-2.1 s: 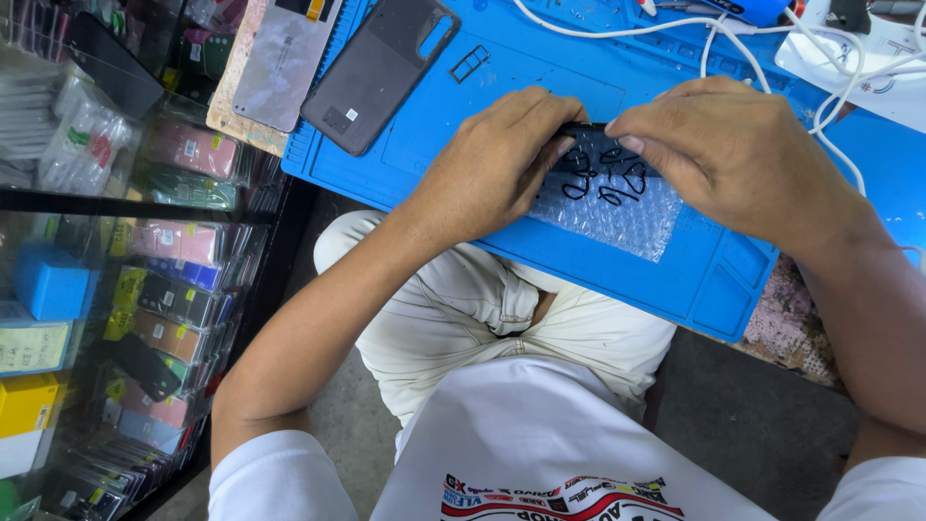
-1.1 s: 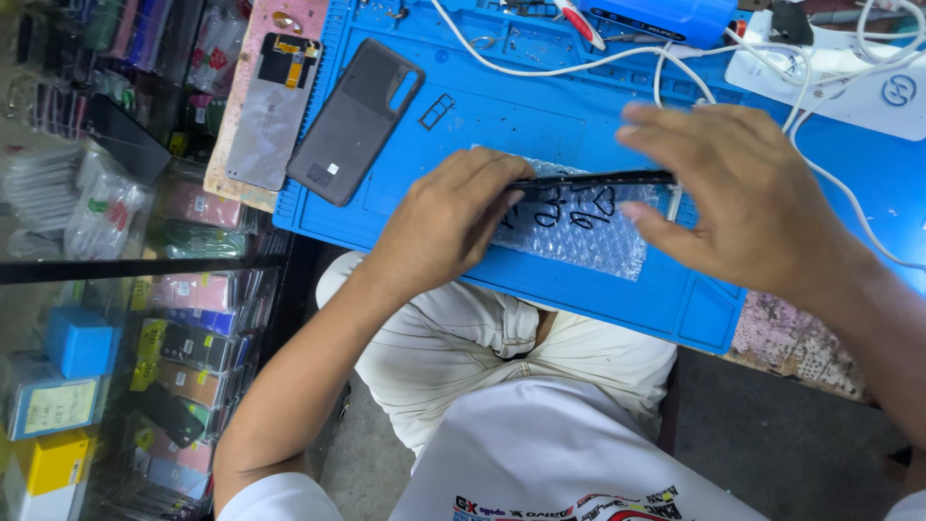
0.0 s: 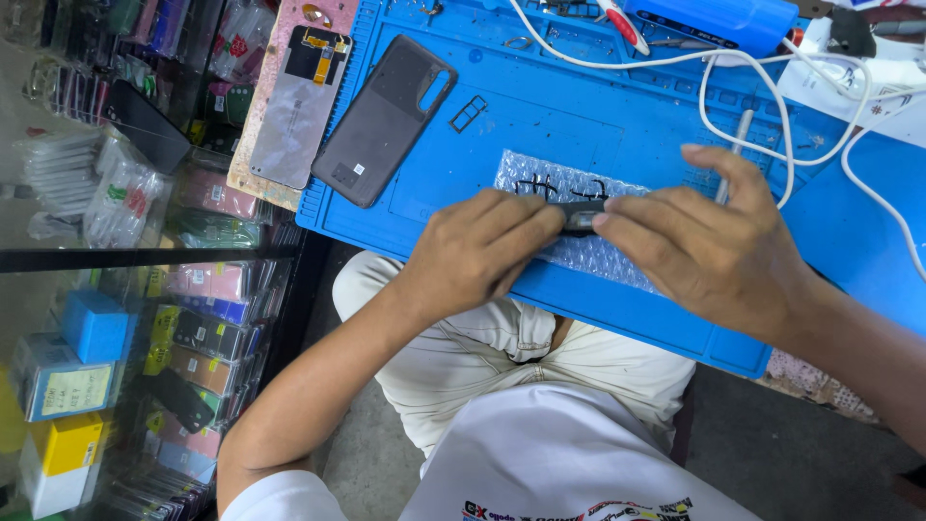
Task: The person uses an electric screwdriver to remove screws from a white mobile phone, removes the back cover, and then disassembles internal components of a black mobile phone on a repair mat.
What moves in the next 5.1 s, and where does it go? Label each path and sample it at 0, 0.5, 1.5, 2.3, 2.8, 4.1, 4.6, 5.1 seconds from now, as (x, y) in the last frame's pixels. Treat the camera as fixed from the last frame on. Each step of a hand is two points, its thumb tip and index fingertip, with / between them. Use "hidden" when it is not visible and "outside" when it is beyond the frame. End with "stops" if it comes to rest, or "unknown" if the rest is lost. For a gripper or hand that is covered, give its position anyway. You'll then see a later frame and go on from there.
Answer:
black Realme phone: (583, 219) (578, 182) (577, 168) (574, 178) (590, 188) (586, 180) (586, 177) (579, 176)
left hand: (541, 246)/(559, 215) (554, 188)/(562, 158) (553, 166)/(560, 137) (554, 173)/(561, 146) (559, 180)/(566, 154) (561, 172)/(566, 146) stops
right hand: (618, 240)/(605, 224) (619, 201)/(599, 176) (614, 178)/(591, 148) (611, 192)/(588, 161) (619, 192)/(594, 162) (620, 186)/(593, 155) stops

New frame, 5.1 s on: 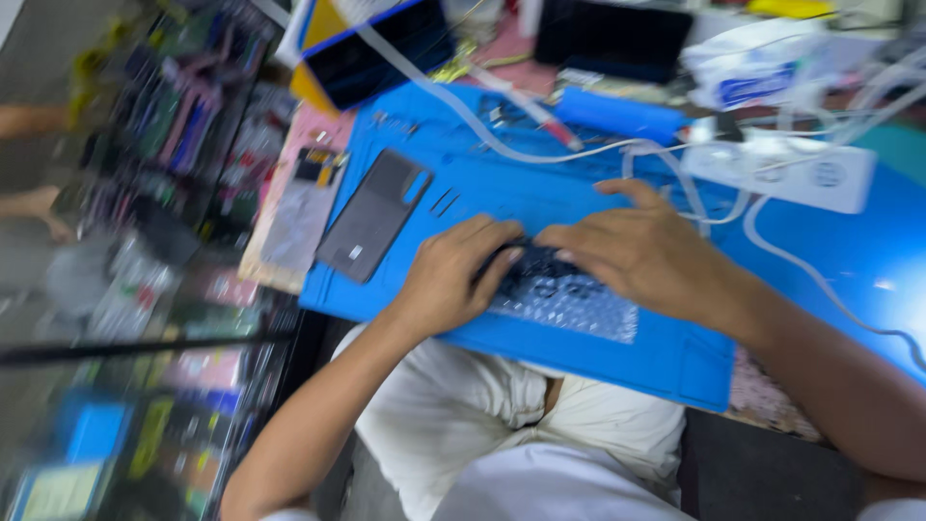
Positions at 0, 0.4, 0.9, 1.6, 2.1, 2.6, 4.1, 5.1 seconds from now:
black Realme phone: (532, 258) (529, 254) (529, 250) (529, 249) (526, 243) (526, 242) (527, 245) (536, 280)
left hand: (516, 255)/(519, 232) (510, 252)/(512, 232) (509, 251)/(512, 230) (507, 248)/(510, 225) (507, 246)/(510, 227) (506, 247)/(509, 227) (507, 249)/(508, 228) (494, 326)/(487, 266)
right hand: (569, 265)/(545, 240) (559, 262)/(537, 236) (557, 260)/(535, 235) (552, 259)/(535, 233) (550, 256)/(532, 232) (550, 255)/(534, 233) (550, 259)/(534, 237) (587, 306)/(582, 263)

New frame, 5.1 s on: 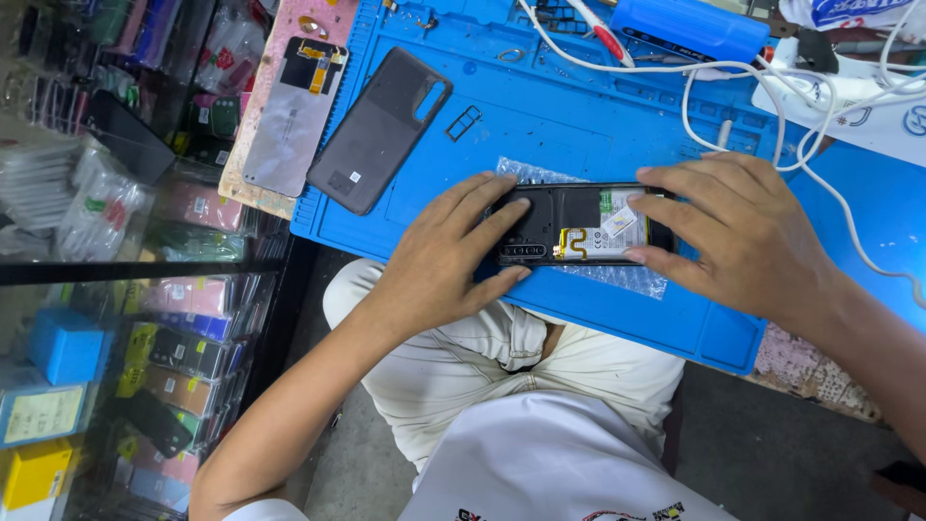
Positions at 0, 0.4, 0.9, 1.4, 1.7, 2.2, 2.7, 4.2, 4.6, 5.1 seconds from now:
black Realme phone: (579, 224) (576, 221) (591, 220) (588, 221) (583, 226) (577, 238) (593, 246) (579, 231) stops
white charging cable: (709, 65) (709, 65) (766, 54) (783, 45) (736, 53) stops
left hand: (523, 275)/(522, 204) (522, 273)/(519, 190) (524, 270)/(523, 188) (517, 276)/(517, 188) (507, 262)/(503, 174) (511, 256)/(507, 213) (514, 285)/(529, 267) (537, 273)/(538, 249) (543, 271)/(556, 227) (545, 251)/(547, 213)
right hand: (634, 259)/(637, 207) (631, 263)/(631, 194) (690, 243)/(689, 216) (705, 227)/(710, 202) (625, 284)/(635, 180) (615, 273)/(610, 182) (637, 302)/(665, 238) (563, 273)/(558, 236) (584, 262)/(579, 228) (607, 243)/(604, 206)

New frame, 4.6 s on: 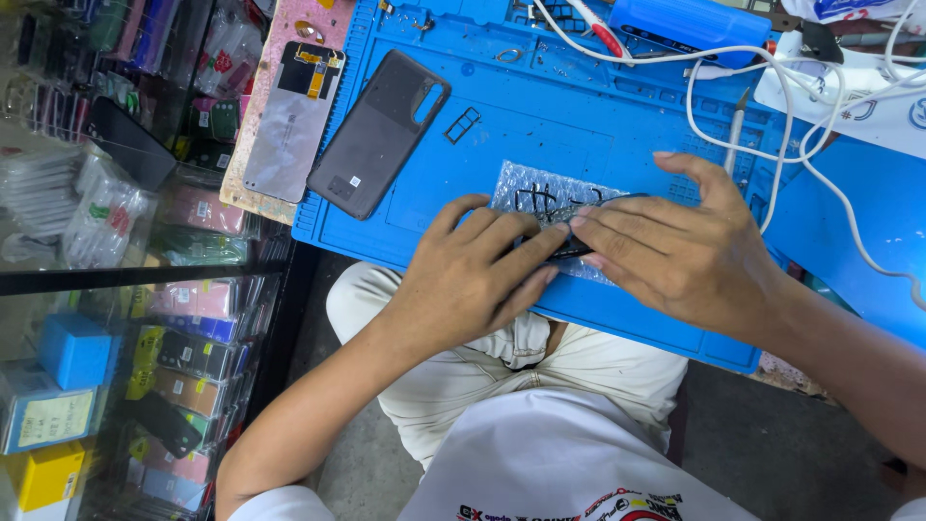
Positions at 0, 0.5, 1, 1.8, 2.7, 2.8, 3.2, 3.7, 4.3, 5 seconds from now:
black Realme phone: (576, 232) (580, 229) (576, 161) (601, 150) (599, 155) (600, 160) (617, 174) (620, 186) (626, 194) (617, 180)
black phone midframe: hidden hidden (576, 161) hidden hidden hidden hidden hidden hidden (646, 205)
left hand: (546, 272)/(558, 228) (547, 251)/(548, 214) (597, 209)/(598, 179) (661, 213)/(526, 119) (650, 218)/(521, 126) (650, 218)/(529, 126) (636, 254)/(549, 128) (627, 260)/(561, 134) (626, 265)/(576, 137) (608, 239)/(591, 132)
right hand: (587, 262)/(581, 229) (609, 243)/(605, 206) (637, 201)/(615, 189) (658, 267)/(644, 237) (630, 252)/(612, 231) (628, 251)/(615, 231) (637, 212)/(620, 203) (643, 211)/(625, 193) (663, 189)/(642, 154) (683, 169)/(675, 111)

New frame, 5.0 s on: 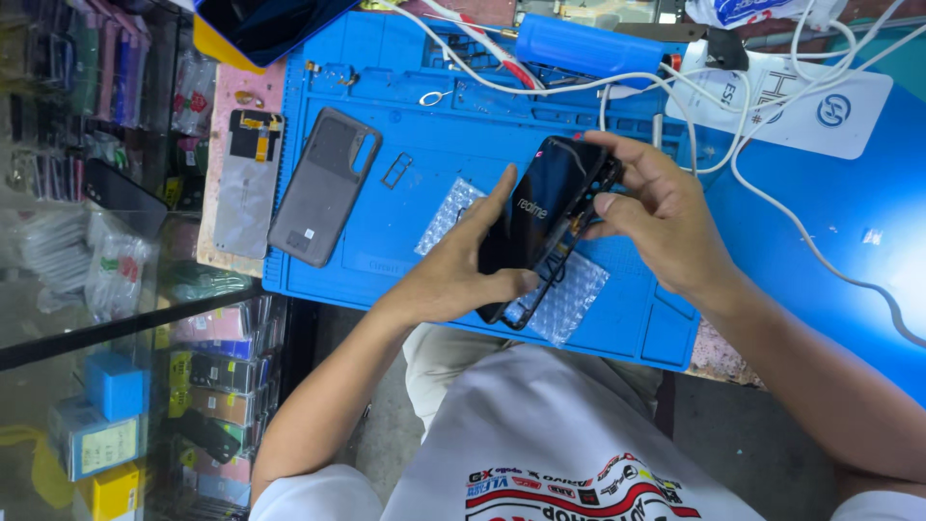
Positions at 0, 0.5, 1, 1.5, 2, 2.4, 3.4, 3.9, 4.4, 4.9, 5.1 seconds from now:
black Realme phone: (535, 220) (518, 219) (492, 219) (486, 223) (486, 217) (494, 218) (407, 186) (403, 193) (386, 190) (370, 203) (354, 206)
black phone midframe: (567, 243) (546, 245) (525, 245) (507, 240) (508, 243) (511, 246) (540, 265) (553, 263) (549, 248) stops
bubble wrap pouch with writing: (557, 287) (557, 287) (557, 287) (557, 287) (557, 287) (557, 287) (557, 287) (557, 287) (557, 287) (532, 272) (541, 280)
left hand: (528, 286)/(507, 170) (495, 264)/(520, 177) (461, 232)/(531, 202) (461, 242)/(526, 212) (470, 242)/(516, 205) (479, 258)/(520, 188) (387, 212)/(436, 168) (357, 193)/(434, 175) (331, 196)/(415, 165) (368, 223)/(400, 196) (345, 228)/(374, 196)
right hand: (601, 202)/(588, 139) (591, 178)/(591, 148) (563, 177)/(553, 162) (542, 192)/(518, 196) (536, 208)/(509, 197) (548, 204)/(535, 195) (606, 309)/(614, 217) (611, 301)/(621, 240) (595, 326)/(612, 300) (606, 350)/(599, 323) (622, 326)/(615, 303)

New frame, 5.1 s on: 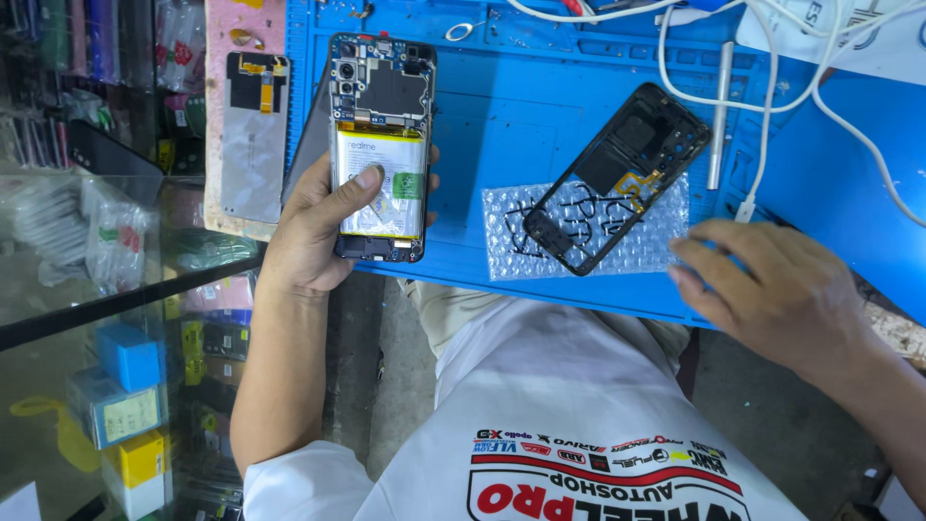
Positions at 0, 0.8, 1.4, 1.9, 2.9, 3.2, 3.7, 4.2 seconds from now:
black Realme phone: (380, 148) (354, 175) (482, 137) (464, 126) (527, 109) (525, 102) (697, 115) (689, 106)
black phone midframe: (616, 179) (474, 155) (512, 193) stops
white charging cable: (760, 17) (760, 17) (760, 17) (760, 17) (698, 101) (704, 104) outside (519, 62)
left hand: (374, 173)/(401, 136) (345, 203)/(376, 163) (487, 188)/(495, 146) (476, 159)/(480, 126) (546, 143)/(538, 102) (556, 150)/(533, 106) (731, 176)/(703, 137) (733, 244)/(680, 158)
right hand: (681, 272)/(675, 247) (563, 170)/(544, 158) (779, 161)/(801, 126) (806, 178)/(804, 140) (646, 216)/(660, 208) (652, 214)/(665, 207) (776, 237)/(778, 217) (766, 156)/(778, 117)

